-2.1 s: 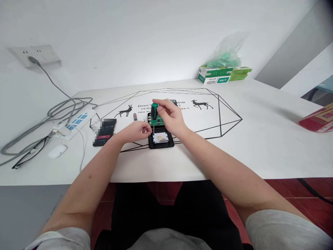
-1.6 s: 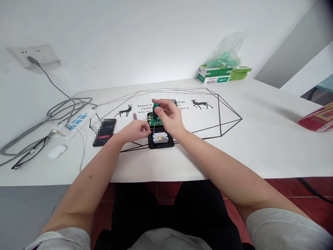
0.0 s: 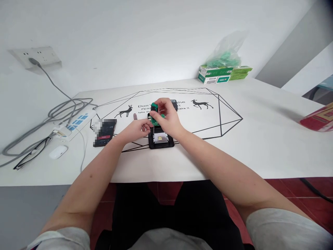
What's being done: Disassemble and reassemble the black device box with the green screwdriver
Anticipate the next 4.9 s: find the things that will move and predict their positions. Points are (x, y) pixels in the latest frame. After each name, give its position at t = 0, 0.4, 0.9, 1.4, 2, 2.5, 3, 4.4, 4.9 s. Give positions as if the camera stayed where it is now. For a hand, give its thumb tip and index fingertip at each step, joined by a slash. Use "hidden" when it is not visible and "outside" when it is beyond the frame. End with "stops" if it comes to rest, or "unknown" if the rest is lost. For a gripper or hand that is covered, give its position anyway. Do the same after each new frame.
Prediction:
green and black screwdriver: (154, 115) (159, 110) (159, 110) (160, 110) (159, 110) (152, 123) (151, 123) (153, 123) (155, 123)
left hand: (149, 132)/(151, 129) (150, 133)/(152, 131) (152, 135)/(154, 134) (152, 137)/(155, 135) (152, 138)/(153, 137) (152, 142)/(155, 142) (152, 143)/(156, 143) (142, 123)/(145, 126) (140, 123)/(144, 125)
right hand: (150, 112)/(154, 105) (159, 105)/(164, 98) (159, 106)/(164, 98) (160, 106)/(164, 98) (159, 107)/(162, 100) (151, 120)/(146, 112) (150, 122)/(144, 111) (157, 114)/(148, 111) (152, 117)/(153, 110)

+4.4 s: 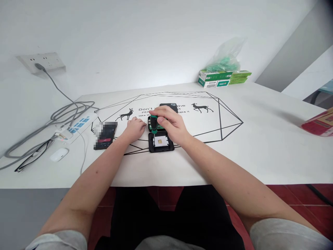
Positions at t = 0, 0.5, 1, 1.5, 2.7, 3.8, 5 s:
green and black screwdriver: (154, 126) (155, 127) (155, 126) (154, 126) (153, 127) (154, 126) (165, 117)
left hand: (143, 126)/(146, 129) (141, 126)/(144, 128) (141, 124)/(145, 122) (144, 126)/(145, 127) (153, 125)/(149, 125) (152, 131)/(149, 131) (163, 138)/(165, 140)
right hand: (158, 118)/(148, 115) (153, 120)/(154, 114) (157, 116)/(155, 114) (157, 117)/(151, 115) (155, 123)/(153, 116) (153, 125)/(153, 116) (162, 118)/(163, 107)

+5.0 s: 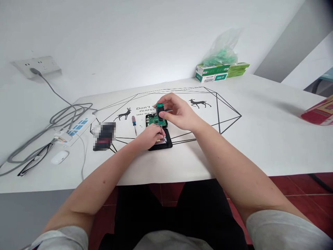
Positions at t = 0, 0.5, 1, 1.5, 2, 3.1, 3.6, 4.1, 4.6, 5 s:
green and black screwdriver: (160, 115) (162, 117) (165, 117) (168, 116) (166, 116) (163, 117) (164, 117) (165, 117) (164, 117) (166, 116)
left hand: (161, 135)/(163, 138) (164, 136)/(166, 139) (161, 134)/(165, 134) (148, 129)/(150, 130) (147, 128)/(149, 130) (146, 129)/(149, 131) (145, 129)/(149, 130) (145, 129)/(149, 130) (147, 132)/(151, 132) (154, 153)/(157, 139)
right hand: (158, 116)/(158, 105) (158, 118)/(160, 108) (157, 113)/(166, 107) (158, 110)/(166, 107) (156, 112)/(162, 107) (162, 109)/(155, 107) (160, 109)/(162, 107) (158, 111)/(160, 108) (163, 108)/(159, 107) (156, 114)/(169, 108)

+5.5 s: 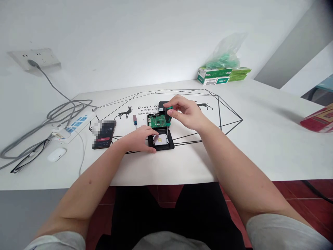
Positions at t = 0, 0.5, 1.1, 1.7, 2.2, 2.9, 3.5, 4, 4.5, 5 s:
green and black screwdriver: (169, 117) (172, 116) (174, 116) (174, 115) (174, 110) (181, 115) (189, 119) stops
black device cover with label: (161, 141) (161, 141) (161, 141) (161, 141) (161, 141) (152, 120) (154, 114) (157, 116) stops
left hand: (156, 152)/(157, 141) (156, 152)/(158, 138) (157, 147)/(153, 142) (157, 148)/(152, 139) (156, 147)/(153, 139) (147, 112)/(149, 122) (148, 118)/(148, 114) (148, 111)/(149, 121) (153, 119)/(149, 116) (156, 120)/(150, 118)
right hand: (166, 111)/(165, 109) (160, 116)/(172, 108) (159, 116)/(174, 109) (157, 112)/(173, 110) (171, 102)/(170, 98) (159, 120)/(161, 117) (162, 112)/(162, 113) (163, 109)/(165, 113) (155, 115)/(162, 106) (156, 129)/(156, 106)

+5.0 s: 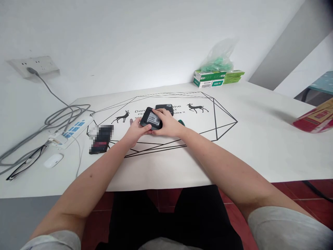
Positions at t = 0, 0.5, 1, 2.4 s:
black device cover with label: (152, 119) (154, 123) (156, 127) (157, 128)
black device base with green circuit board: (153, 128) (153, 130) (155, 135) (157, 136)
left hand: (153, 124)/(147, 121) (147, 127)/(147, 125) (148, 131)/(148, 128) (149, 134)/(149, 124)
right hand: (153, 133)/(152, 109) (156, 133)/(152, 117) (160, 137)/(151, 122) (157, 137)/(153, 120)

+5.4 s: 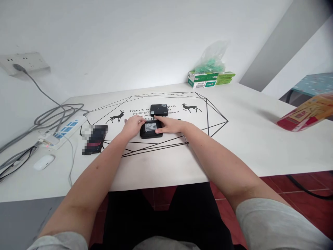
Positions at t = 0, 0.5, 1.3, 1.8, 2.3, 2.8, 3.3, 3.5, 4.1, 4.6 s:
left hand: (142, 121)/(146, 123) (136, 127)/(138, 130) (145, 132)/(144, 133) (143, 131)/(144, 132) (134, 122)/(136, 125) (139, 120)/(139, 124) unknown
right hand: (154, 134)/(152, 119) (155, 132)/(154, 121) (155, 133)/(154, 121) (155, 133)/(154, 121) (155, 131)/(155, 123) (153, 129)/(153, 124) (149, 122)/(149, 123) (153, 120)/(153, 123) (160, 122)/(158, 125) (173, 120)/(180, 118)

